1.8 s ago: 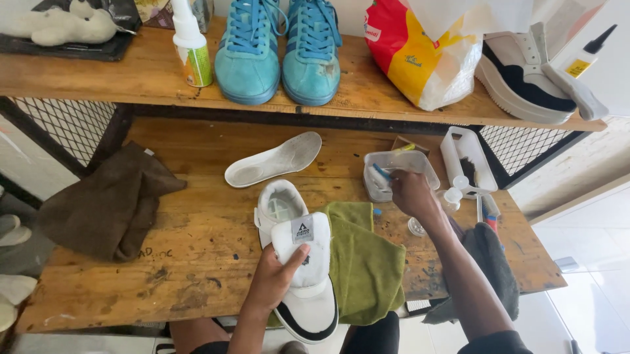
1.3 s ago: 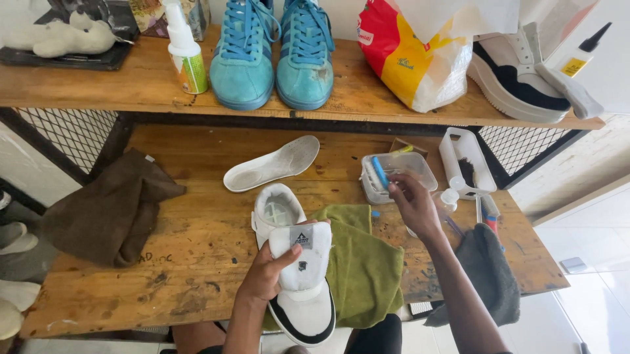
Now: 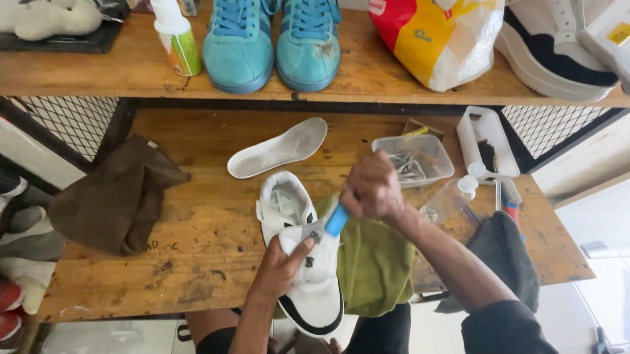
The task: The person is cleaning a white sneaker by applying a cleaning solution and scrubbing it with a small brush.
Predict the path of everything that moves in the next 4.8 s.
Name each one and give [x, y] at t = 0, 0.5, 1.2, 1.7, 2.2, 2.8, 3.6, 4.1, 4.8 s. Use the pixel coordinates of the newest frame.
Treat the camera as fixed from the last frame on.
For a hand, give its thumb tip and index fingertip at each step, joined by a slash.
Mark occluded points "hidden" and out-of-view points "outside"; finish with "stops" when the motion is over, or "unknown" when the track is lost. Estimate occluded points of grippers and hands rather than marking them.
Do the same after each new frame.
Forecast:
small blue scrubbing brush: [336, 219] [344, 205] [319, 267] [306, 290] [313, 293] [305, 245] [310, 225] [311, 238] [324, 247]
left hand: [312, 239]/[318, 231] [311, 239]/[314, 226] [282, 225]/[305, 218] [271, 223]/[298, 200] [268, 229]/[286, 199] [274, 230]/[294, 199] [277, 227]/[297, 198] [276, 225]/[296, 197] [268, 232]/[287, 201]
right hand: [351, 185]/[361, 201] [362, 169]/[373, 184] [319, 230]/[339, 238] [309, 254]/[321, 262] [327, 256]/[338, 269] [323, 210]/[333, 229] [334, 195]/[340, 215] [326, 204]/[341, 224] [347, 218]/[354, 236]

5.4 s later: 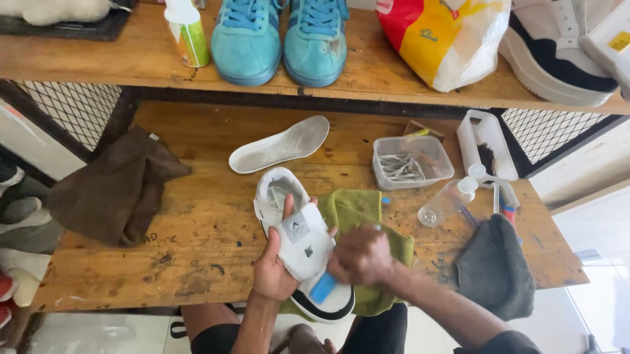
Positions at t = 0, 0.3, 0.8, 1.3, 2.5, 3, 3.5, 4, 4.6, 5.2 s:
white sneaker with black trim: [303, 244] [304, 241] [305, 242] [297, 240] [302, 237] [308, 244] [323, 228] [325, 222] [323, 216] [324, 216]
small blue scrubbing brush: [322, 287] [325, 274] [360, 211] [396, 245] [401, 220] [374, 238] [393, 183] [311, 192] [350, 182] [390, 216]
left hand: [273, 229]/[290, 197] [277, 228]/[296, 197] [278, 226]/[307, 201] [328, 248]/[334, 217] [346, 241]/[346, 226] [291, 249]/[288, 203] [310, 218]/[295, 202] [286, 232]/[293, 224] [343, 216]/[341, 214] [383, 251]/[377, 218]
right hand: [338, 246]/[348, 264] [340, 234]/[348, 255] [375, 187]/[393, 211] [406, 213]/[425, 235] [406, 243]/[384, 234] [357, 239]/[353, 227] [355, 202]/[360, 205] [326, 208]/[319, 189] [354, 207]/[357, 196] [405, 225]/[397, 224]

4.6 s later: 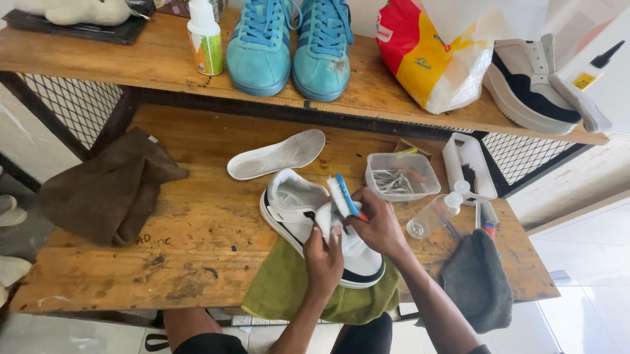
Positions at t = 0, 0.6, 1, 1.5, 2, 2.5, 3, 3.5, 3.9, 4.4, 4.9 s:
white sneaker with black trim: [317, 228] [318, 229] [321, 229] [325, 229] [322, 232] [325, 234] [327, 232] [326, 235] [327, 236] [327, 237] [323, 242]
small blue scrubbing brush: [344, 197] [380, 231] [378, 232] [383, 236] [357, 236] [367, 251] [373, 243] [372, 251] [375, 237] [402, 251] [360, 225]
left hand: [337, 229]/[335, 227] [374, 264]/[369, 232] [351, 253]/[354, 241] [362, 233]/[369, 213] [350, 241]/[354, 233] [350, 254]/[359, 253] [359, 256]/[365, 258] [354, 259]/[364, 261] [352, 269]/[358, 274] [342, 242]/[347, 237] [329, 257]/[328, 274]
right hand: [347, 221]/[350, 210] [395, 239]/[387, 239] [389, 231]/[386, 245] [404, 221]/[402, 244] [382, 214]/[386, 239] [384, 220]/[394, 233] [390, 210]/[401, 223] [388, 216]/[399, 230] [390, 207]/[402, 221] [426, 220]/[430, 242] [389, 199]/[389, 218]

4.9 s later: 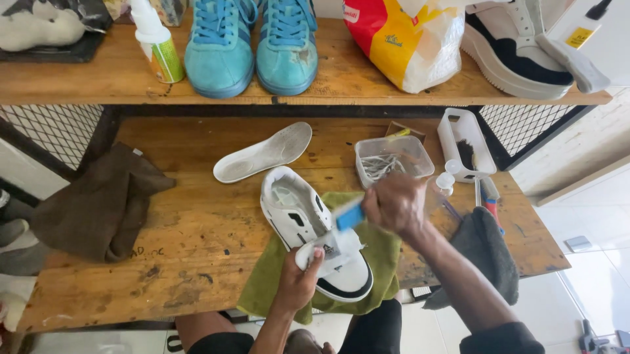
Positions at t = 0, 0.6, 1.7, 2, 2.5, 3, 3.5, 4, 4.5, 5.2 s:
small blue scrubbing brush: [348, 216] [362, 208] [347, 227] [324, 251] [323, 239] [342, 246] [354, 239] [347, 237] [345, 241] [322, 274]
left hand: [322, 251]/[323, 267] [309, 236]/[318, 234] [308, 244]/[315, 229] [287, 254]/[329, 222] [307, 253]/[314, 237] [306, 202]/[321, 187] [317, 211]/[329, 236] [314, 208]/[336, 224] [311, 210]/[336, 225] [314, 218]/[334, 230]
right hand: [375, 187]/[378, 206] [382, 181]/[390, 201] [372, 202]/[377, 221] [351, 224]/[356, 244] [351, 215]/[353, 236] [345, 248]/[354, 233] [362, 248]/[369, 235] [355, 242]/[366, 232] [351, 246]/[364, 234] [329, 279]/[344, 269]

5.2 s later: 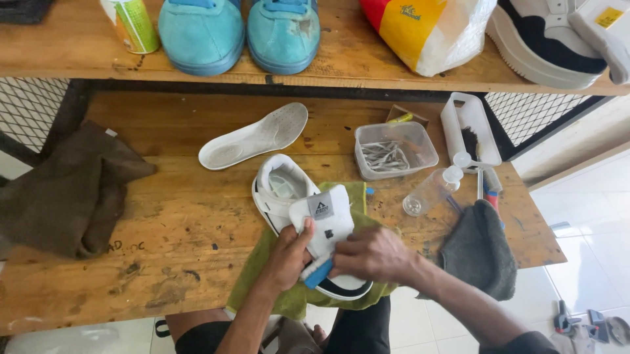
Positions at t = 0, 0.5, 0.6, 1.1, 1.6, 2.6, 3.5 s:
small blue scrubbing brush: [318, 272] [327, 262] [342, 243] [326, 259] [325, 264] [377, 199] [383, 241]
left hand: [311, 213]/[331, 225] [312, 206]/[330, 233] [312, 206]/[331, 232] [312, 205]/[332, 229] [310, 211]/[328, 234] [306, 231]/[317, 216] [317, 303]/[308, 281]
right hand: [326, 278]/[341, 266] [336, 268]/[348, 257] [350, 248]/[363, 236] [334, 261]/[348, 251] [334, 269]/[347, 256] [377, 221]/[387, 206] [388, 254]/[376, 260]

